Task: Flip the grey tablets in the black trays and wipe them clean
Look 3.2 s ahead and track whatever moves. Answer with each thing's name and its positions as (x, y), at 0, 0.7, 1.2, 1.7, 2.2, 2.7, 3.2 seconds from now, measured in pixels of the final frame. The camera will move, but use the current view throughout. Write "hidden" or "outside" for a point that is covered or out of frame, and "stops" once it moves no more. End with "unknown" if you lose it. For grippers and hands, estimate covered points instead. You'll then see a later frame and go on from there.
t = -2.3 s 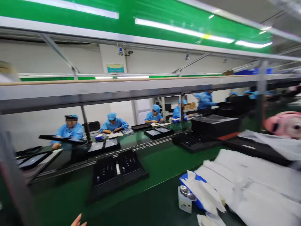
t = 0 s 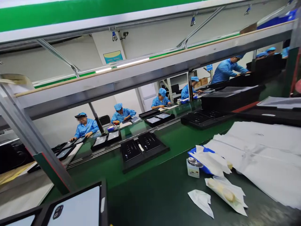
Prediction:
grey tablet: hidden outside outside outside outside (118, 218) (119, 200)
grey tablet: hidden outside outside (168, 217) (167, 215) (179, 195) (159, 189)
black two-slot foam tray: hidden outside (138, 221) stops

